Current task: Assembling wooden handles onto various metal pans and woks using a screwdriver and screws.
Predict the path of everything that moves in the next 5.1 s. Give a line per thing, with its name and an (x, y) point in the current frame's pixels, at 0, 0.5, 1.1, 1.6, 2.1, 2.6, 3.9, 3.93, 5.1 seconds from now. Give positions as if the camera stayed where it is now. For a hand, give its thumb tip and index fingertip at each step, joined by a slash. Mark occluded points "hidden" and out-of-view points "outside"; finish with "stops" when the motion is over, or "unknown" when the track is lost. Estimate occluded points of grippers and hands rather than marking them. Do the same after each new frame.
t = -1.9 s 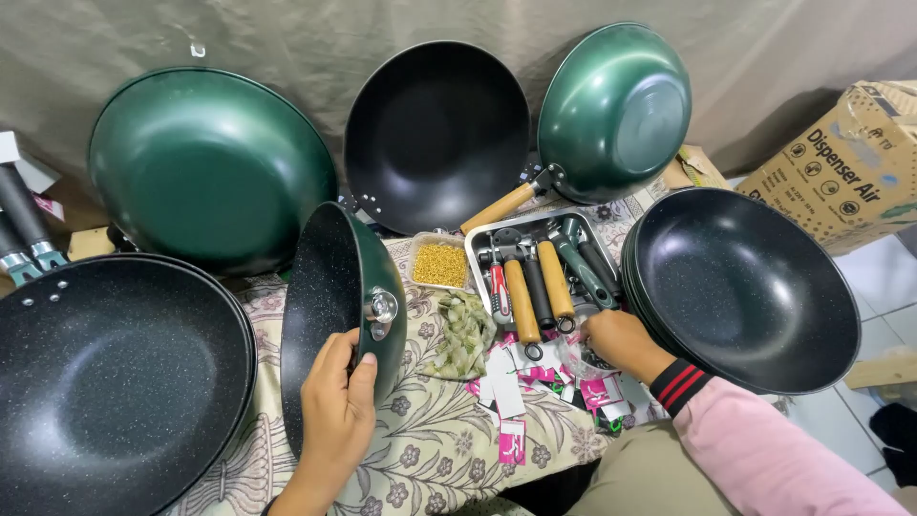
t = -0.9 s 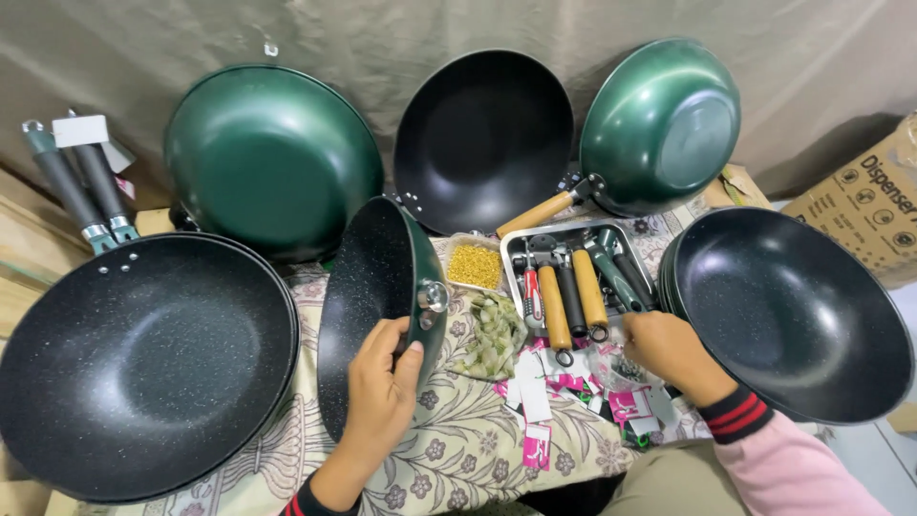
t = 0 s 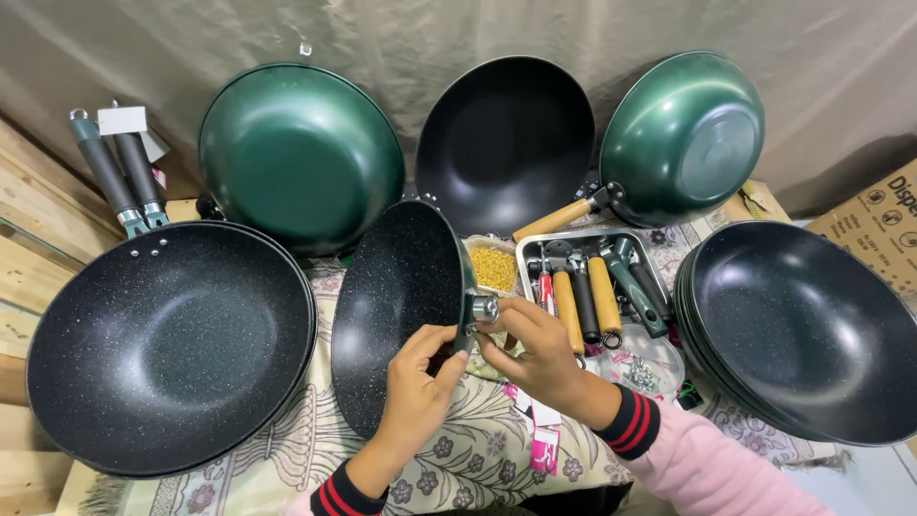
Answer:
right hand: (480, 333)/(489, 336) (476, 332)/(486, 338) (478, 334)/(505, 312) (484, 333)/(495, 289) (480, 334)/(492, 289) (480, 334)/(493, 287) (485, 338)/(474, 328) (484, 339)/(474, 328) (483, 372)/(490, 373)

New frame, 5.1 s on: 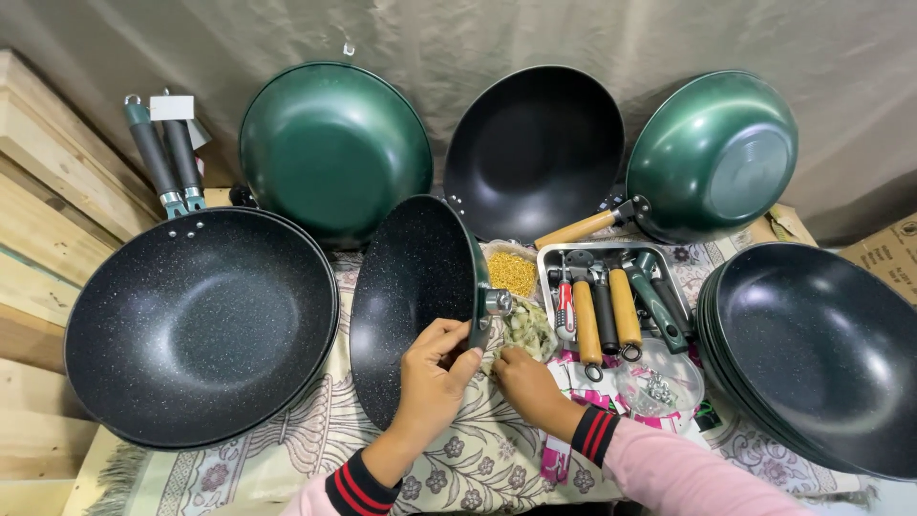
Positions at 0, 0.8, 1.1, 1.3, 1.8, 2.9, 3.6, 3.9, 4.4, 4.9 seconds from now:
right hand: (497, 376)/(503, 378) (503, 334)/(506, 332) (505, 332)/(509, 330) (501, 337)/(503, 335) (500, 338)/(507, 322) (499, 338)/(503, 337) (499, 337)/(499, 323) (499, 337)/(499, 325) (494, 340)/(513, 339) (503, 337)/(503, 331)

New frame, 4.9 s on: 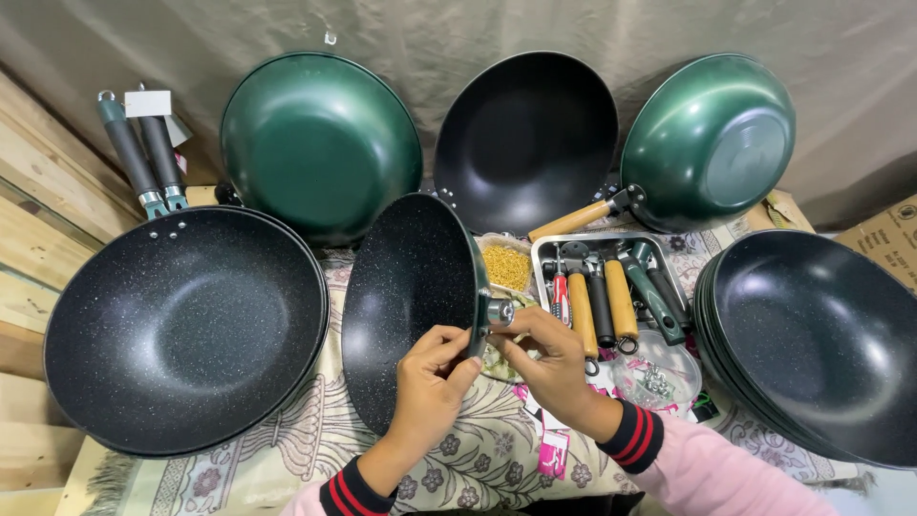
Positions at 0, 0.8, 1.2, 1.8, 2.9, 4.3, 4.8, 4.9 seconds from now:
right hand: (494, 338)/(494, 331) (497, 340)/(495, 352) (495, 340)/(488, 327) (494, 340)/(498, 338) (496, 337)/(520, 352) (493, 343)/(495, 332) stops

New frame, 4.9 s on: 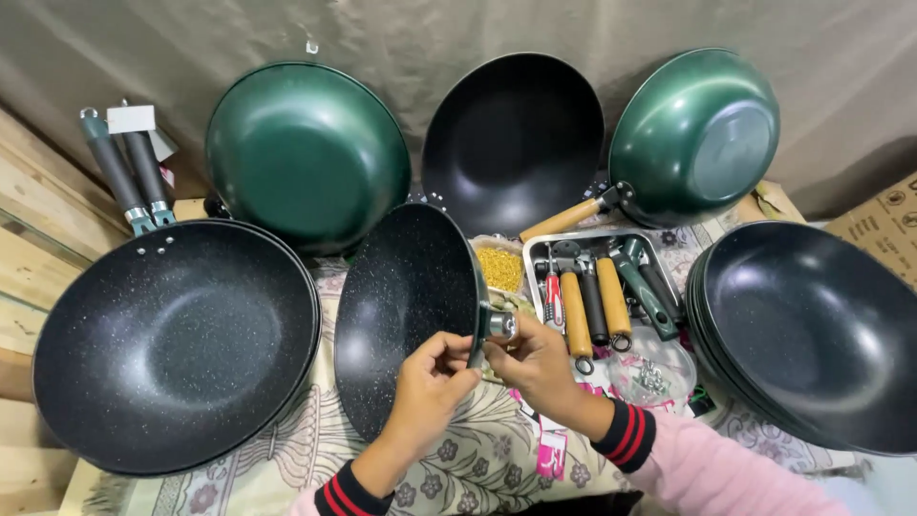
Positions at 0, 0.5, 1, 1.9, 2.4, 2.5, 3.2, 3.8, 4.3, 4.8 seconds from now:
green wok with speckled black interior and metal handle bracket: (408, 320) (409, 326) (436, 346) (448, 375) (442, 365) stops
red and white flag-pattern screwdriver: (553, 288) (553, 288) (553, 288) (553, 288) (553, 288) (553, 288) (553, 288) (564, 263) (577, 236) (434, 334)
left hand: (478, 370)/(479, 348) (488, 369)/(488, 346) (518, 368)/(520, 342) (403, 278)/(391, 279) (386, 278)/(377, 280) (386, 277)/(377, 280) (547, 309)/(551, 286) (563, 329)/(562, 273) (443, 359)/(453, 337) (424, 334)/(434, 319)
right hand: (483, 347)/(484, 344) (477, 357)/(496, 340) (531, 331)/(557, 321) (453, 267)/(456, 228) (504, 288)/(489, 259) (501, 284)/(487, 256) (549, 286)/(551, 283) (551, 280)/(553, 292) (581, 223)/(591, 221) (427, 355)/(417, 314)

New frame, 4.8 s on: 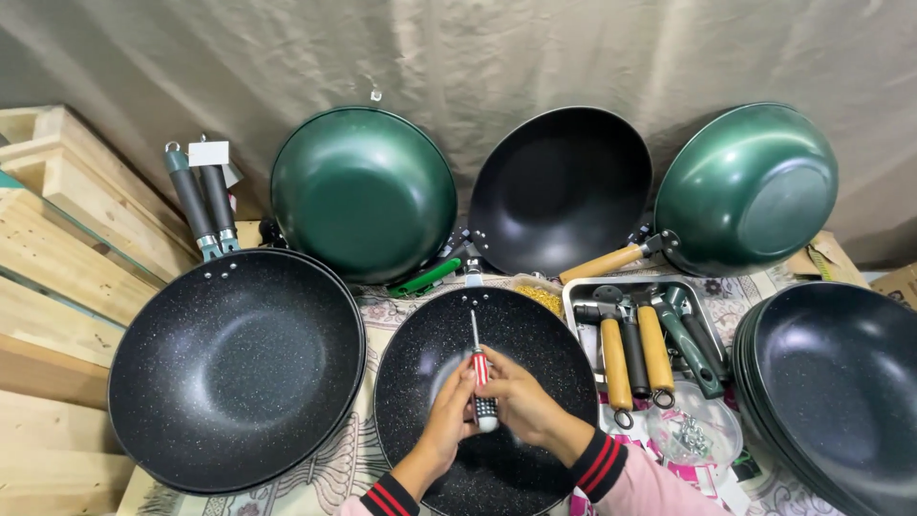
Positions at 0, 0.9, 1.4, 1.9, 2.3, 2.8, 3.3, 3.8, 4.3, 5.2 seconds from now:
red and white flag-pattern screwdriver: (481, 373) (469, 354) stops
left hand: (472, 372)/(479, 356) (471, 372)/(461, 343) (474, 372)/(464, 342) (476, 396)/(458, 351) (482, 397)/(457, 359) (465, 390)/(464, 355) (482, 398)/(465, 360) stops
right hand: (474, 393)/(464, 351) (467, 356)/(466, 334) (468, 352)/(465, 332) (466, 354)/(469, 331) (461, 369)/(456, 355) (469, 386)/(460, 358) (471, 383)/(459, 369) stops

